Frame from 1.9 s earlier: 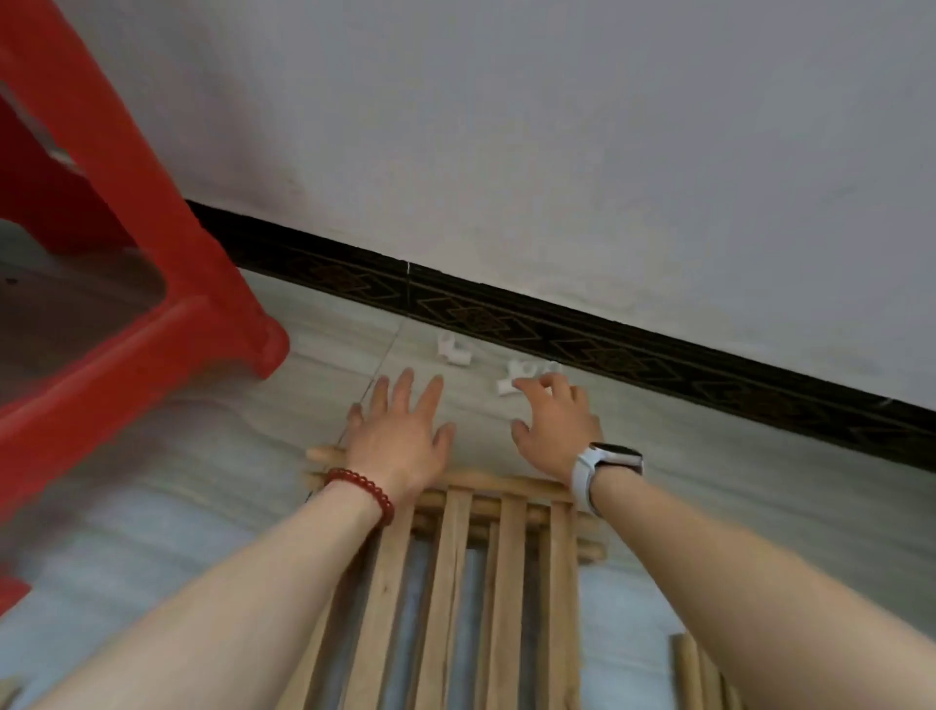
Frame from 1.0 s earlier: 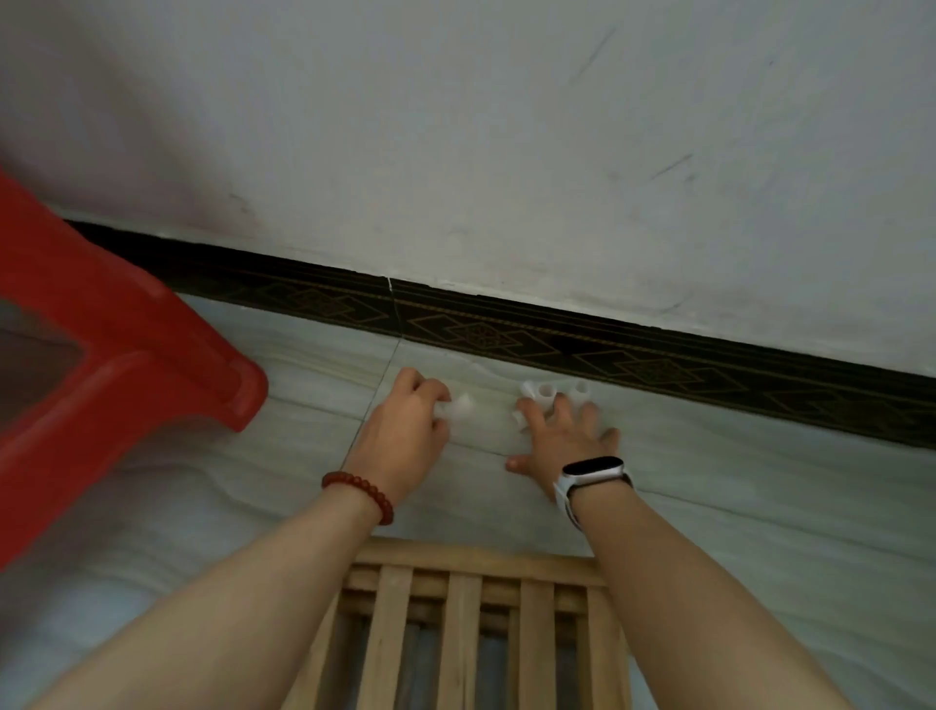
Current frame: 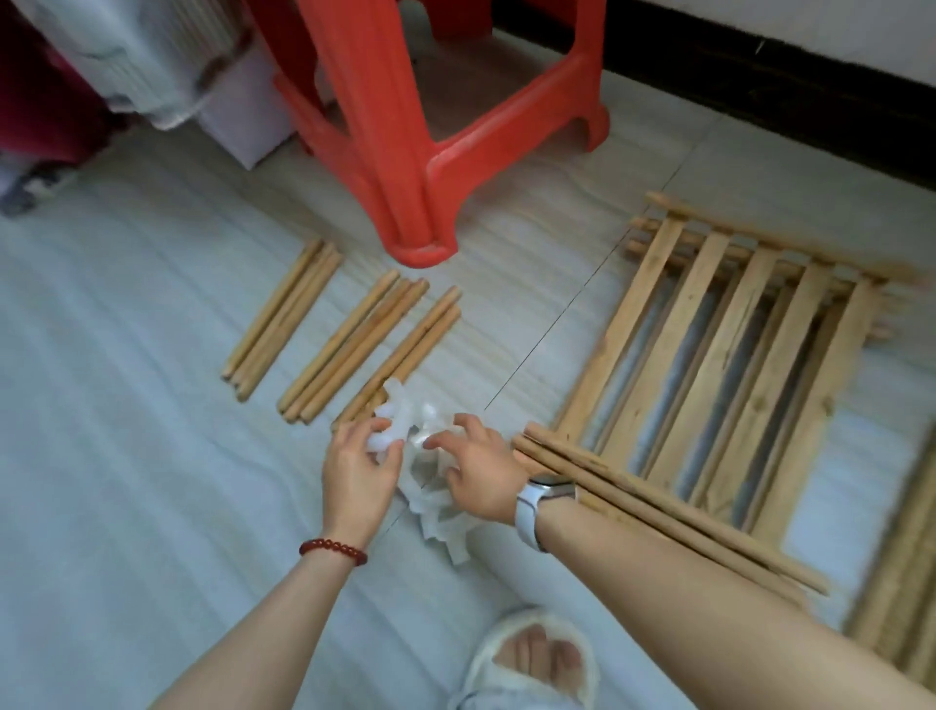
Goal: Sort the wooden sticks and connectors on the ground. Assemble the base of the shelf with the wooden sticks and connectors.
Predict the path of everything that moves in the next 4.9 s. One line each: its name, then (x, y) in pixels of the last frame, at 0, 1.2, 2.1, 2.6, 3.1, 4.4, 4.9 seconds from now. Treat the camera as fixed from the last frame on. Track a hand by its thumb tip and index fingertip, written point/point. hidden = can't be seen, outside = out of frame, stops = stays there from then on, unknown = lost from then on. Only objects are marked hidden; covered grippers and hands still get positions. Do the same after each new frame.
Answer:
slatted wooden shelf panel: (717, 373) (722, 358) (841, 248) outside (636, 356) (643, 478) (772, 386)
left hand: (398, 440)/(388, 419) (526, 392)/(510, 329) unknown
right hand: (451, 465)/(421, 438) (698, 427)/(658, 384) unknown

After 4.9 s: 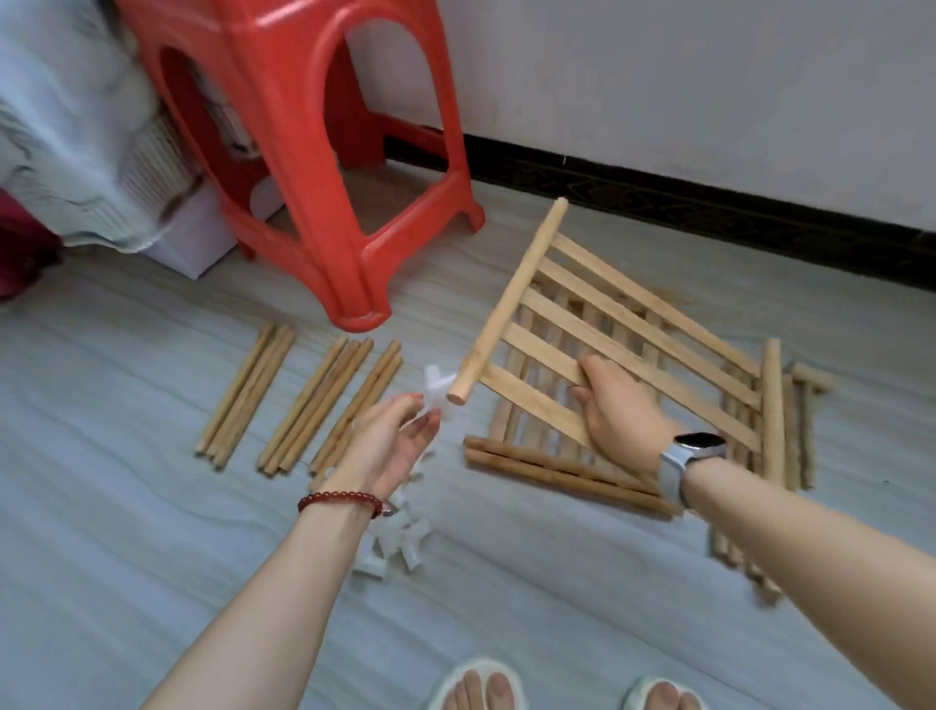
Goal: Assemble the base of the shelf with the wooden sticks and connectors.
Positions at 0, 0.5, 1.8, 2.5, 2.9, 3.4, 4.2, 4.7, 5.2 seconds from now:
slatted wooden shelf panel: (629, 359) (752, 391) (798, 367) (879, 438) (803, 418) (704, 461) (644, 563) (638, 531) (577, 416)
white plastic connector: hidden hidden (498, 324) (456, 453) (442, 432) (515, 542) (452, 475) (433, 484) (446, 519)
left hand: (423, 399)/(419, 402) (452, 419)/(437, 389) (508, 330)/(520, 311) (522, 351)/(471, 383) (489, 360)/(457, 373) (577, 521)/(541, 520) (467, 402)/(447, 468) (450, 412)/(422, 479) (412, 450)/(424, 437)
right hand: (571, 383)/(573, 388) (653, 388)/(656, 393) (691, 343)/(691, 343) (724, 417)/(722, 418) (662, 407)/(660, 413) (631, 484)/(623, 475) (536, 528)/(558, 501) (531, 513)/(531, 498) (544, 472)/(498, 435)

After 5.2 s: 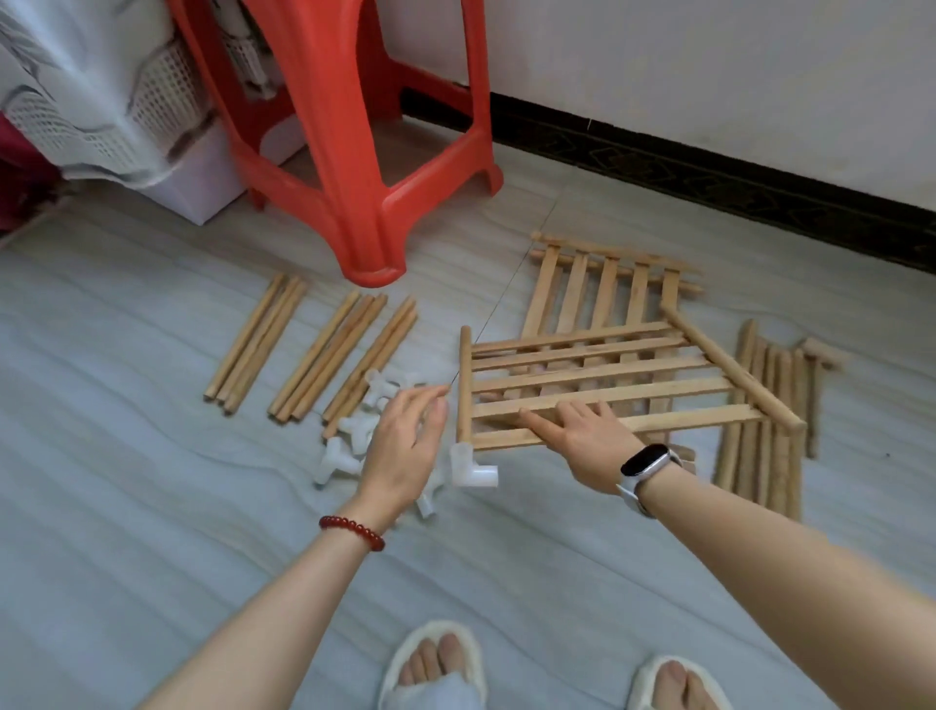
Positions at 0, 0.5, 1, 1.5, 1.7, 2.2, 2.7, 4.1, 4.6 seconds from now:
slatted wooden shelf panel: (600, 378) (576, 399) (589, 397) (583, 399) (583, 402) (583, 409) (612, 394) (629, 507) (647, 452)
white plastic connector: (469, 470) (476, 519) (486, 516) (471, 507) (477, 511) (466, 510) (475, 430) (453, 372) (497, 289)
white plastic connector: hidden (432, 482) (563, 428) (748, 522) (750, 532) (746, 544) (814, 416) (903, 493) (922, 406)
left hand: (443, 398)/(452, 389) (428, 465)/(436, 450) (546, 408)/(547, 397) (651, 481)/(655, 458) (654, 479)/(664, 451) (652, 486)/(665, 462) (714, 413)/(715, 394) (788, 541)/(762, 510) (589, 376)/(584, 367)
right hand: (564, 431)/(519, 394) (555, 482)/(523, 448) (572, 427)/(560, 421) (754, 524)/(753, 519) (756, 535)/(757, 525) (737, 543)/(751, 530) (813, 404)/(790, 401) (906, 447)/(865, 456) (624, 404)/(614, 367)

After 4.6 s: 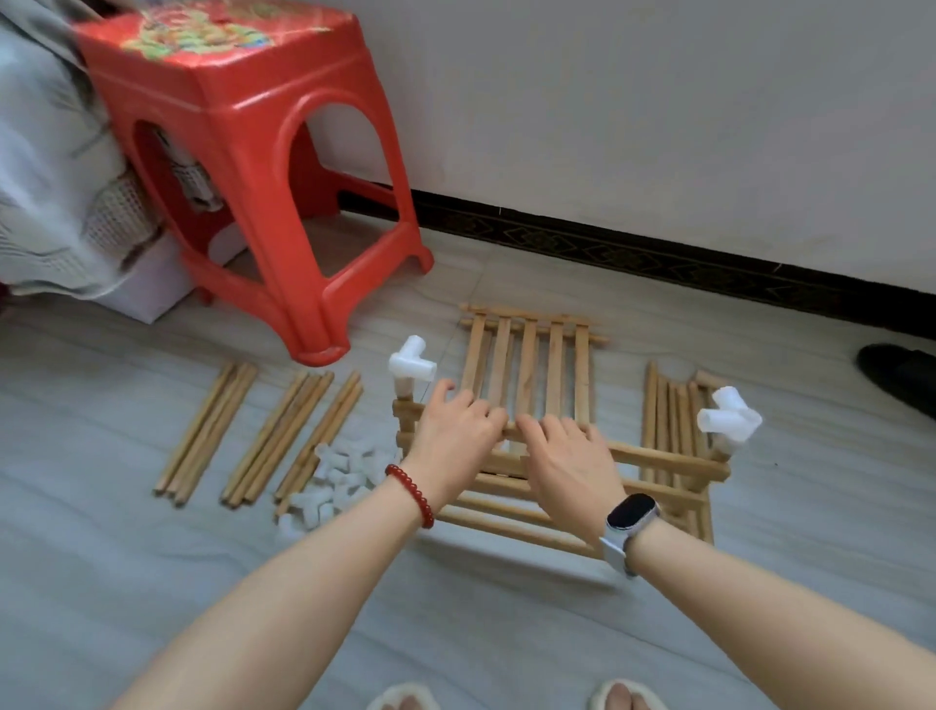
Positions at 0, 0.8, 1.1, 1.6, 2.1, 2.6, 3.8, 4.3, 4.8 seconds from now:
slatted wooden shelf panel: (548, 483) (469, 401) (405, 474) (474, 489) (427, 505) (441, 503) (482, 538) (505, 541) (509, 536)
white plastic connector: (411, 362) (600, 257) (585, 357) (560, 529) (512, 592) (512, 576) hidden hidden hidden
white plastic connector: (730, 419) (575, 479) hidden hidden hidden hidden hidden hidden hidden
white plastic connector: hidden hidden hidden hidden hidden (318, 577) (304, 527) (304, 531) (307, 509)
left hand: (496, 424)/(494, 417) (375, 334)/(380, 324) (532, 417)/(543, 416) (495, 494)/(468, 478) (331, 548)/(332, 529) (351, 578)/(357, 563) (316, 494)/(298, 538) (274, 414)/(278, 509) (311, 413)/(277, 490)
right hand: (526, 445)/(517, 415) (550, 387)/(542, 386) (604, 455)/(593, 479) (512, 432)/(507, 414) (419, 463)/(430, 458) (447, 470)/(460, 465) (447, 545)/(413, 511) (455, 541)/(421, 524) (461, 533)/(425, 520)

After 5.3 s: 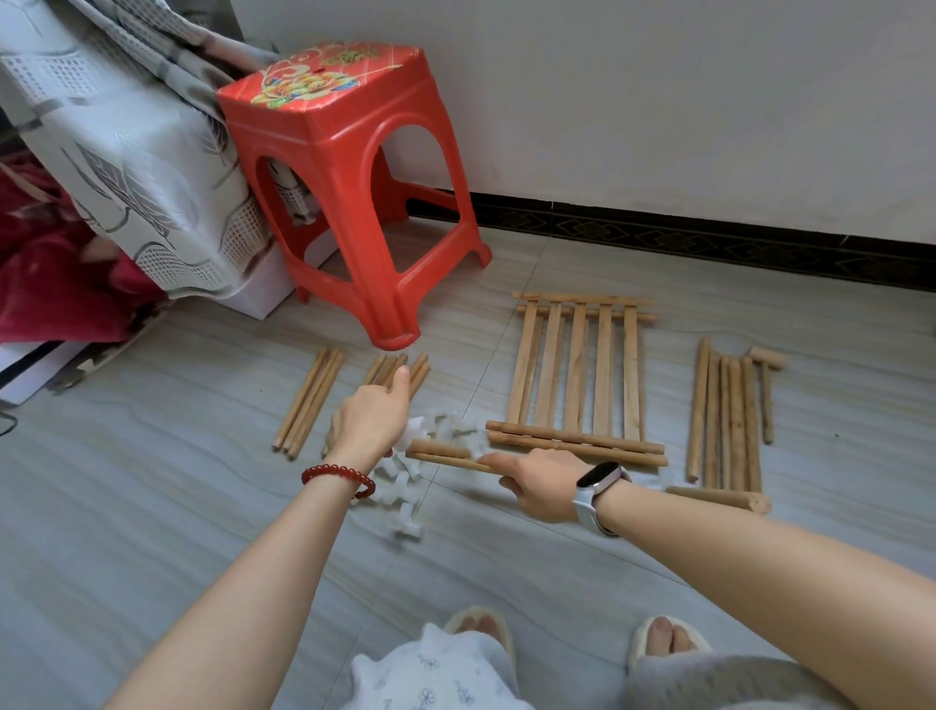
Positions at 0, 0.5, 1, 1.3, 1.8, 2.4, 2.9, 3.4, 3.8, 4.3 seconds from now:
slatted wooden shelf panel: (548, 473) (561, 470) (570, 458) (567, 460) (571, 422) (576, 432) (586, 419) stops
white plastic connector: hidden hidden hidden hidden hidden hidden (650, 473) (655, 475) (679, 476) (690, 477)
white plastic connector: (409, 430) (424, 417) (452, 395) (450, 405) (452, 335) (452, 350) (453, 327) (450, 329) (454, 335) (459, 338)
white plastic connector: hidden hidden hidden hidden (399, 505) (486, 442) (544, 364) (591, 338) (841, 346) (786, 363)
left hand: (400, 360)/(394, 418) (418, 367)/(415, 394) (438, 353)/(444, 370) (433, 333)/(452, 371) (405, 533)/(413, 512) (489, 447)/(490, 440) (544, 373)/(538, 364) (565, 390)/(548, 390) (678, 395)/(633, 408) (684, 399)/(636, 414)
right hand: (504, 478)/(480, 462) (505, 465)/(522, 474) (516, 442)/(532, 449) (518, 446)/(532, 457) (527, 390)/(541, 388) (543, 407)/(535, 384) (548, 352)/(546, 348) (594, 324)/(596, 335) (855, 322)/(827, 331) (790, 337)/(768, 338)

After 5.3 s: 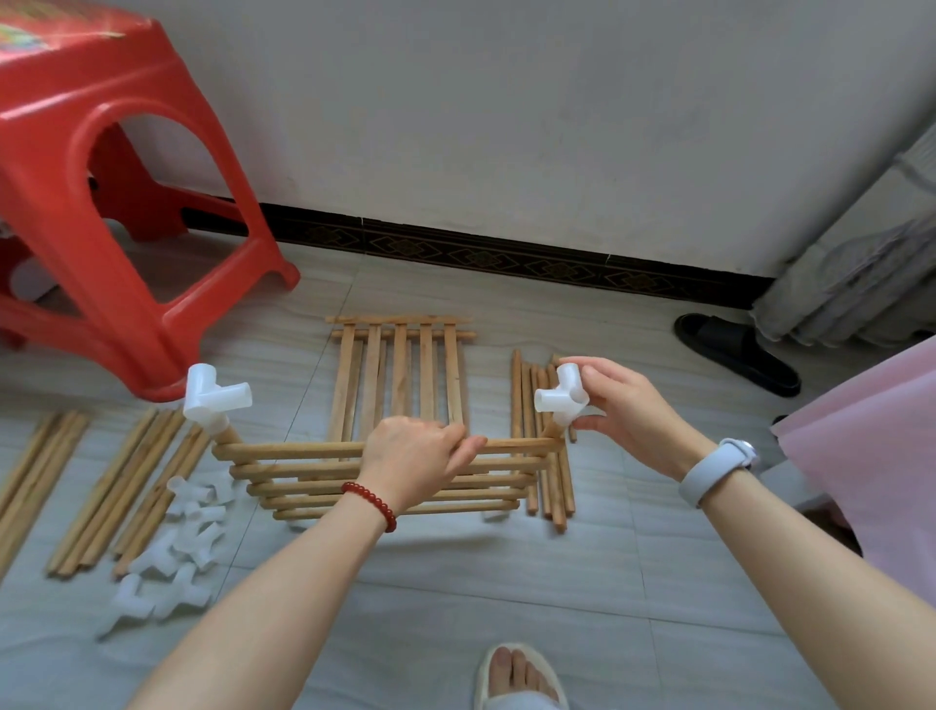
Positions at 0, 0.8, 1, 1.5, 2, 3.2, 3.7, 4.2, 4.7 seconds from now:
slatted wooden shelf panel: (388, 477) (390, 483) (389, 495) (400, 516) (397, 519) (377, 434) (387, 457) (383, 430) (450, 496)
white plastic connector: (496, 514) (494, 517) (493, 526) (491, 549) (489, 548) (452, 362) (463, 370) (452, 372) hidden
white plastic connector: hidden hidden hidden (278, 562) (278, 561) (286, 366) (300, 377) (294, 367) hidden
white plastic connector: (214, 398) (214, 410) (213, 429) (200, 433) (202, 455) (235, 535) (261, 587) (242, 521) (297, 288)
white plastic connector: (563, 397) (547, 412) (548, 428) (552, 442) (557, 454) (513, 499) (507, 547) (525, 495) (623, 628)
round wooden stick: hidden hidden hidden hidden hidden (546, 424) (555, 427) (588, 384) (501, 264)
left hand: (482, 436)/(453, 449) (483, 446)/(446, 470) (480, 458)/(458, 465) (239, 416)/(182, 408) (241, 444)/(207, 425) (250, 525)/(250, 523) (273, 580)/(258, 558) (252, 496)/(267, 498) (336, 274)/(324, 316)
right hand: (578, 367)/(552, 367) (553, 354)/(541, 384) (554, 365)/(543, 396) (568, 390)/(553, 398) (568, 403)/(551, 411) (505, 486)/(510, 489) (551, 481)/(561, 479) (573, 437)/(582, 432) (530, 337)/(532, 322)

